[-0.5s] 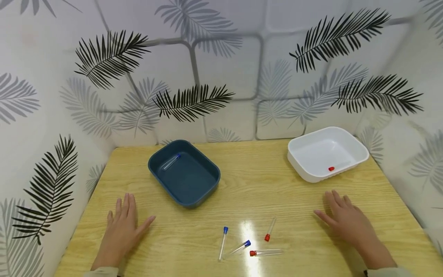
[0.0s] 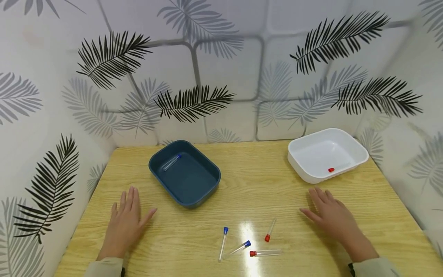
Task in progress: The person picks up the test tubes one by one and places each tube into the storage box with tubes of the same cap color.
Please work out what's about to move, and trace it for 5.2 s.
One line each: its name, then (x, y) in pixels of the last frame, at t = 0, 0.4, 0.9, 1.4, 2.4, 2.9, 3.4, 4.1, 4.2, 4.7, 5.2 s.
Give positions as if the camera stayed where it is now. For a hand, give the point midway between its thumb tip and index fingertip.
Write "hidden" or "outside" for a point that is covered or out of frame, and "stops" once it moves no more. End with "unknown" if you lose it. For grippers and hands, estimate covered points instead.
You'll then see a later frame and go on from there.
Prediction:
dark blue storage box: (185, 174) (185, 174) (185, 174) (185, 174) (187, 173) (187, 171) (191, 171) (200, 172) (202, 172) (208, 172) (213, 173)
left hand: (152, 194) (153, 187) (155, 179) (162, 171) (168, 159) (171, 156) (176, 154) (185, 152) (187, 152) (197, 151) (204, 151)
right hand: (300, 195) (287, 190) (268, 188) (247, 186) (220, 186) (220, 187) (219, 190) (222, 197) (223, 199) (223, 202) (224, 207)

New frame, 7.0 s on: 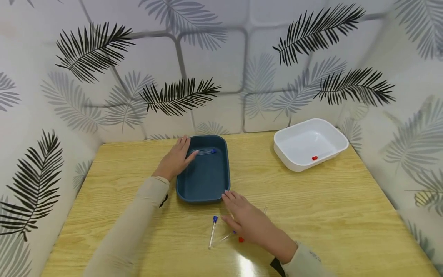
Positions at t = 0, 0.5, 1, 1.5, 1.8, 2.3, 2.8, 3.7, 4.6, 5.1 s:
white storage box: (311, 145) (311, 145) (311, 145) (310, 144) (309, 143) (306, 143) (301, 145) (287, 151) (275, 156) (270, 158)
left hand: (197, 145) (230, 145) (293, 163) (300, 169) (294, 169) (295, 171) (295, 176) (296, 186) (291, 189) (289, 191)
right hand: (224, 201) (279, 172) (323, 145) (325, 141) (325, 141) (323, 141) (318, 140) (301, 136) (281, 136) (271, 136)

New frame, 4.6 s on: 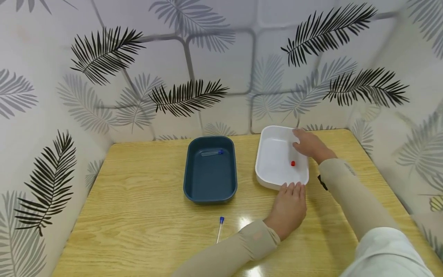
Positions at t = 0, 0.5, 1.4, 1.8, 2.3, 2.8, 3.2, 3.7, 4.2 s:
white storage box: (282, 157) (278, 160) (270, 163) stops
left hand: (299, 191) (297, 193) (292, 195) (292, 196) (289, 190) (250, 164) (251, 167) (255, 173) unknown
right hand: (289, 137) (279, 138) unknown

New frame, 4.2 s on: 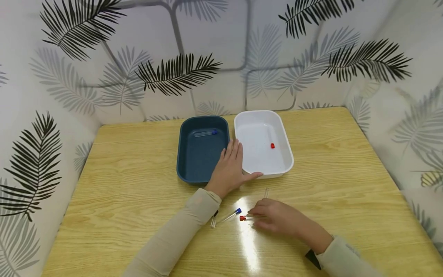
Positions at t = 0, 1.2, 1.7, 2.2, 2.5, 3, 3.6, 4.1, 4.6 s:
red-capped test tube: (253, 217) (251, 221) (252, 220) (265, 204) (272, 192) (278, 167) (277, 151) (270, 137) (260, 124)
right hand: (250, 213) (246, 215) (248, 212) (258, 197) (265, 184) (272, 162) (272, 145) (266, 135) (257, 123)

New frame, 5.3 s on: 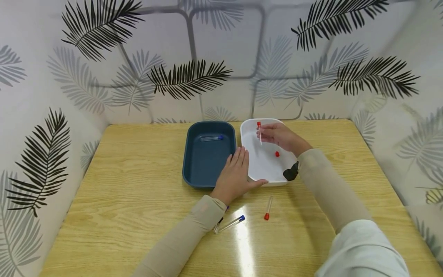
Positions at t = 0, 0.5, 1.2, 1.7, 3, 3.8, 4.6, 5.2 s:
red-capped test tube: (260, 133) (257, 140) (256, 143) (256, 144) (255, 144) (248, 146) stops
right hand: (257, 131) (254, 136) (254, 141) (254, 141) (253, 140) (255, 137) (279, 138) (307, 157)

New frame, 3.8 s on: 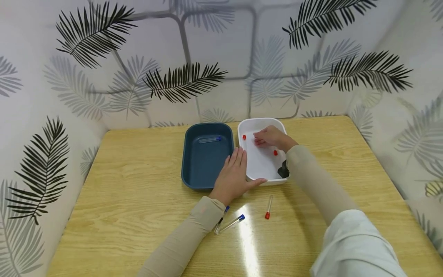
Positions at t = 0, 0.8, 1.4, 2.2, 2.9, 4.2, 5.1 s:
right hand: (253, 137) (275, 137) (304, 155) (288, 193) (276, 197) (265, 202) (265, 201)

